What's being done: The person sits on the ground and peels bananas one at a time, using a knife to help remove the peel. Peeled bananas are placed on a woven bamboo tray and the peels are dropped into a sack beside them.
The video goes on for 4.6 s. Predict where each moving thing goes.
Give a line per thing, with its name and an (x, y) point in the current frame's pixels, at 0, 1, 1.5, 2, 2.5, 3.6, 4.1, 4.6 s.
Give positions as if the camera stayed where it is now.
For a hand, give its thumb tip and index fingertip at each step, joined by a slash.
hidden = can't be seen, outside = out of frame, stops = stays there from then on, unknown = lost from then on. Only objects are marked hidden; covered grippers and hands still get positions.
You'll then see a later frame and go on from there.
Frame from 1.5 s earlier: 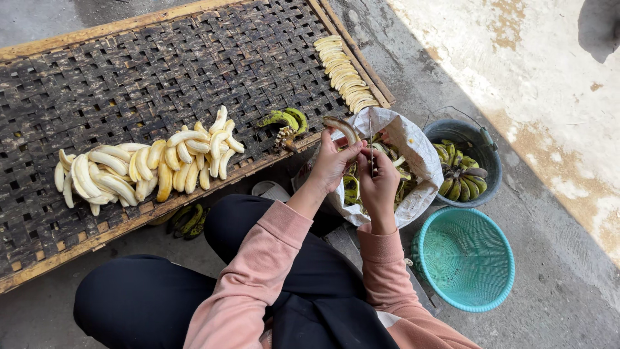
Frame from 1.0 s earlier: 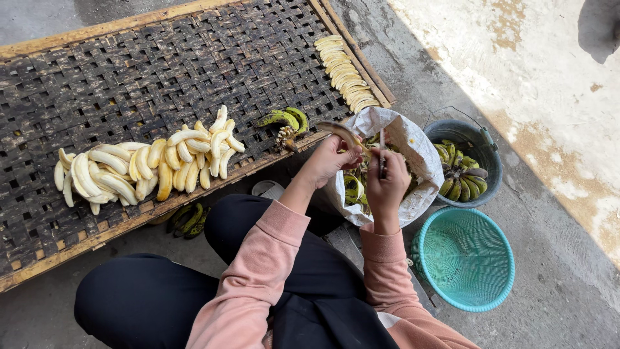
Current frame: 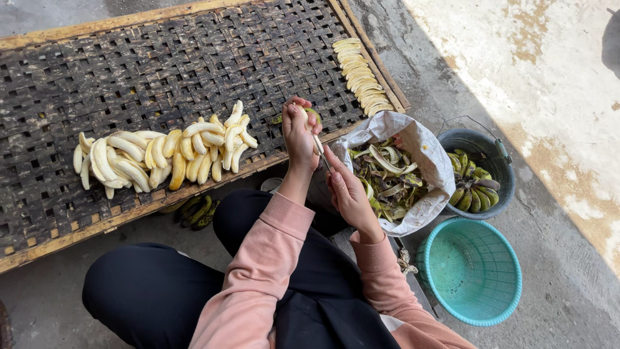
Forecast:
kitchen knife: (325, 160) (310, 142) (302, 130) (326, 113) (323, 108) (364, 141) (371, 148) (391, 168)
small banana: (315, 139) (315, 149) (304, 145) (193, 132) (208, 119) hidden hidden hidden
small banana: (314, 115) (314, 115) (314, 115) (314, 115) (311, 115) (348, 136) (350, 131) (364, 139)
banana bunch stem: (298, 138) (298, 138) (298, 138) (298, 138) (298, 135) (309, 129) stops
left hand: (290, 105)/(302, 102) (296, 124)/(308, 126) (313, 122)/(315, 120) (198, 114)/(158, 119) (297, 139)/(278, 117) (363, 143)/(360, 140) (362, 153)/(373, 137) (364, 162)/(380, 151)
right hand: (332, 174)/(327, 149) (321, 165)/(318, 142) (312, 156)/(312, 130) (320, 118)/(340, 100) (307, 122)/(316, 122) (357, 156)/(367, 142) (370, 165)/(386, 141) (395, 160)/(383, 158)

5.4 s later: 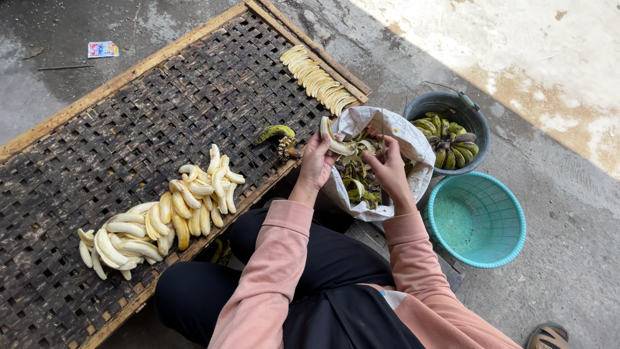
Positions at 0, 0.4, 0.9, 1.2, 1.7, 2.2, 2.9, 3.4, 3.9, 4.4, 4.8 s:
kitchen knife: (384, 165) (377, 136) (357, 150) (361, 144) (369, 141) (386, 128) (397, 144) (427, 144) (343, 185) (308, 166) (302, 175)
small banana: (334, 142) (325, 140) (342, 145) (346, 142) (344, 151) (351, 145) (360, 153) (349, 158) (300, 142) (292, 145) (288, 159)
left hand: (325, 133)/(332, 122) (316, 130)/(321, 122) (336, 136)/(342, 127) (356, 157)/(352, 138) (350, 150)/(352, 148) (353, 144)/(360, 148) (351, 143)/(360, 161) (348, 169)/(350, 144) (285, 130)/(292, 117) (275, 132)/(283, 125) (265, 140)/(275, 134)
right hand: (367, 151)/(377, 137) (369, 151)/(374, 138) (354, 154)/(353, 151) (362, 152)/(360, 146) (372, 143)/(373, 142) (370, 147)/(375, 136) (380, 143)/(380, 143) (411, 137)/(409, 137) (341, 169)/(336, 149) (324, 183)/(312, 165) (312, 185)/(302, 167)

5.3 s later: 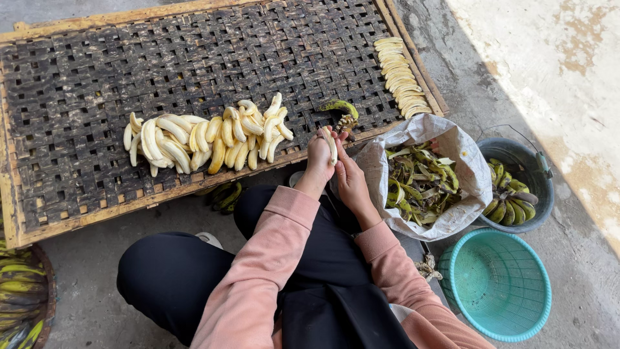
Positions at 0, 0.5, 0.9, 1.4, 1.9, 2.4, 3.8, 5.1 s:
kitchen knife: (336, 150) (317, 121) (301, 98) (340, 96) (355, 96) (360, 103) (464, 171) (413, 140)
small banana: (330, 145) (303, 146) (260, 142) (250, 113) hidden hidden hidden hidden
small banana: (340, 106) (340, 106) (340, 106) (340, 106) (339, 88) (330, 99) (348, 122) (401, 142)
banana bunch stem: (345, 124) (345, 124) (345, 124) (345, 124) (329, 119) (324, 117) (441, 152) hidden
left hand: (320, 124)/(331, 124) (288, 127)/(303, 123) (258, 111)/(256, 113) (274, 99)/(235, 93) (332, 122)/(329, 109) (330, 119)/(323, 104) (369, 105)/(360, 96) (401, 142)/(403, 125)
right hand: (336, 162)/(337, 139) (308, 156)/(306, 135) (302, 109)/(319, 82) (337, 108)/(348, 99) (330, 95)/(334, 95) (341, 85)/(342, 101) (453, 159)/(455, 160) (408, 158)/(432, 131)

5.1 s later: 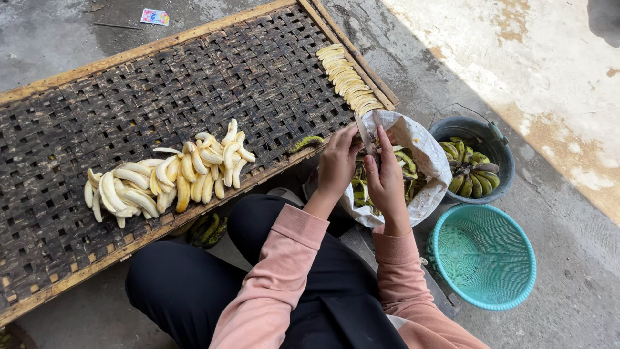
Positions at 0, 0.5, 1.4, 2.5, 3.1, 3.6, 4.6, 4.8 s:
kitchen knife: (366, 140) (380, 149) (404, 160) (415, 139) (396, 145) (459, 133) (411, 167) (377, 163)
small banana: (356, 143) (373, 149) (339, 135) (382, 153) (366, 156) (355, 149) (356, 140) (336, 145)
left hand: (359, 143)/(356, 127) (366, 149)/(373, 138) (347, 134)/(331, 122) (372, 151)/(378, 145) (375, 172)/(371, 143) (373, 163)/(364, 124) (357, 137)/(360, 130) (323, 121)/(335, 119)
right hand: (366, 157)/(381, 127) (379, 155)/(382, 143) (395, 161)/(414, 153) (400, 140)/(392, 139) (381, 146)/(381, 151) (439, 124)/(434, 123) (408, 147)/(417, 135) (380, 162)/(378, 143)

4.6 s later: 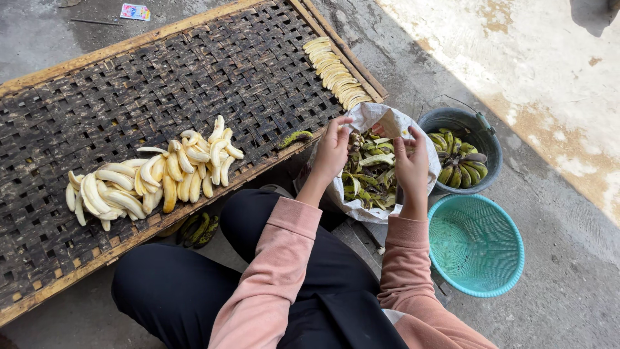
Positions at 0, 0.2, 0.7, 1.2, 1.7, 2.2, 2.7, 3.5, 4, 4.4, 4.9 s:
kitchen knife: (401, 160) (366, 156) (330, 171) (329, 164) (337, 173) (328, 159) (322, 152) (289, 133) (277, 127) (278, 141) (292, 129)
small banana: (346, 134) (326, 140) (314, 145) (321, 146) (318, 140) (318, 140) (325, 152) (287, 133) (147, 151) hidden hidden
left hand: (346, 131)/(349, 124) (311, 116)/(324, 113) (287, 120)/(298, 114) (296, 118)/(308, 115) (297, 117)/(311, 112) (296, 116)/(309, 113) (308, 126)/(320, 125) (300, 120)/(302, 120) (157, 141)/(136, 132) (221, 128)/(204, 110) (292, 124)/(276, 106)
right hand: (398, 139)/(406, 127) (369, 156)/(367, 136) (335, 179)/(329, 153) (333, 177)/(331, 150) (341, 174)/(333, 152) (335, 176)/(332, 151) (331, 169)/(329, 145) (301, 150)/(300, 122) (292, 135)/(287, 125) (292, 142)/(289, 135) (299, 142)/(301, 131)

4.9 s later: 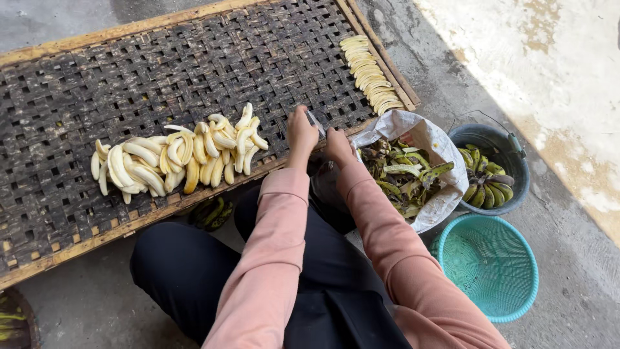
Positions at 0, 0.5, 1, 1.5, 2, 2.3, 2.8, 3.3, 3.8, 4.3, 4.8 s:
kitchen knife: (317, 125) (329, 187) (325, 187) (322, 188) (319, 188) (369, 221) (420, 174) (404, 153) (411, 153) (426, 169) (415, 180)
small banana: hidden hidden hidden hidden hidden (342, 205) (389, 162) (385, 148) (407, 149) (415, 153) (364, 110)
left hand: (319, 120)/(305, 100) (285, 117)/(282, 114) (288, 126)/(283, 119) (295, 118)/(291, 111) (319, 128)/(317, 117) (327, 125)/(327, 115) (371, 164)/(388, 146) (373, 148)/(374, 126) (390, 153)/(401, 137) (401, 150)/(414, 142) (358, 108)/(353, 92)
right hand: (323, 139)/(325, 128) (333, 200)/(338, 199) (307, 165)/(311, 158) (297, 163)/(300, 159) (319, 199)/(327, 197) (358, 203)/(358, 201) (403, 169)/(400, 167) (392, 158)/(399, 140) (407, 161)/(415, 146) (446, 157)/(424, 155) (428, 165)/(412, 161)

